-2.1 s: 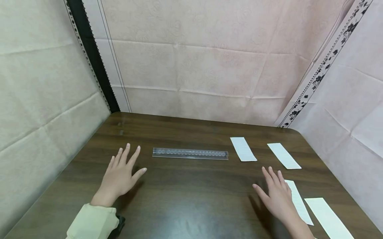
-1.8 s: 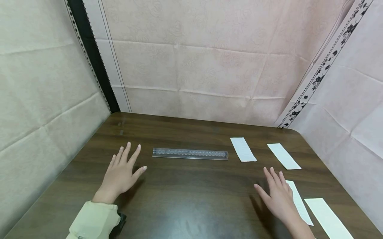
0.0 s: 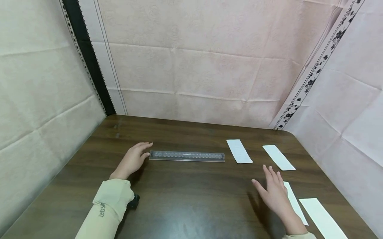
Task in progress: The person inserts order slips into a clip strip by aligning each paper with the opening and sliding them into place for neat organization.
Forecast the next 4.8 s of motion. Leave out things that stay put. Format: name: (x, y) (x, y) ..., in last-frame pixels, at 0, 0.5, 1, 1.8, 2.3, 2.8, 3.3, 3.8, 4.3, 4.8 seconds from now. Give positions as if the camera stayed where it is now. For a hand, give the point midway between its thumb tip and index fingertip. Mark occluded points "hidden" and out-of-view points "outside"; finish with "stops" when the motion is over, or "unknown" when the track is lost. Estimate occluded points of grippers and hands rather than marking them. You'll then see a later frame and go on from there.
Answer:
right hand: (257, 172) (257, 171) (256, 169) (257, 166) (256, 164) (254, 162) (251, 160) (250, 158) (243, 156) (241, 159)

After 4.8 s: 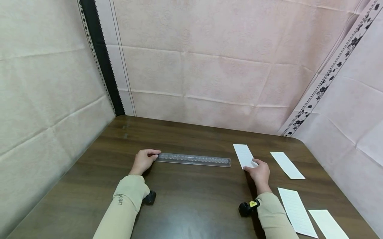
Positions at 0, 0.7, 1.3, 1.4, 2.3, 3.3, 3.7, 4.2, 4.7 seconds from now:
white paper order slip: (245, 156) (246, 159) (248, 158) (248, 158) (250, 156) (244, 155) (242, 155) (238, 154) (236, 155)
right hand: (248, 164) (250, 167) (254, 169) (253, 169) (252, 165) (246, 165) (243, 165) (240, 164) (237, 164)

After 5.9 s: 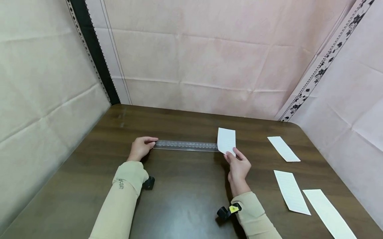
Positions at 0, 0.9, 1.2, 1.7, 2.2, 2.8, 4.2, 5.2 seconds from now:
white paper order slip: (227, 141) (223, 142) (221, 142) (218, 143) (215, 145) (211, 146) (200, 147) (191, 150)
right hand: (228, 151) (224, 151) (223, 151) (219, 153) (217, 154) (213, 155) (201, 157) (193, 159)

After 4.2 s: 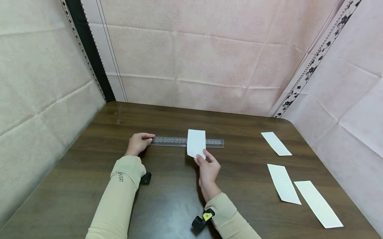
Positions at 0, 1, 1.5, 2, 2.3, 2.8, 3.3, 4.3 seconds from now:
white paper order slip: (196, 143) (188, 146) (185, 146) (182, 148) (179, 148) (177, 149) (173, 151) (167, 153)
right hand: (198, 152) (190, 155) (187, 156) (183, 157) (181, 158) (178, 159) (175, 160) (169, 162)

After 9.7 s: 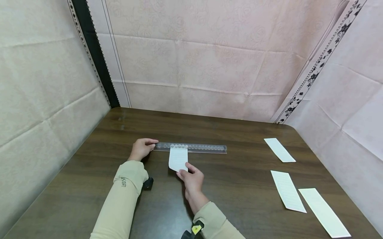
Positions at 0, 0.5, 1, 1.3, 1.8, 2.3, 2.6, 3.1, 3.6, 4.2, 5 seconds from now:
white paper order slip: (178, 159) (181, 159) (185, 159) (187, 159) (190, 159) (193, 159) (194, 159) (197, 159) (201, 159) (205, 159) (209, 160)
right hand: (181, 168) (184, 168) (187, 168) (189, 168) (193, 168) (196, 168) (197, 168) (200, 169) (204, 169) (208, 169) (213, 169)

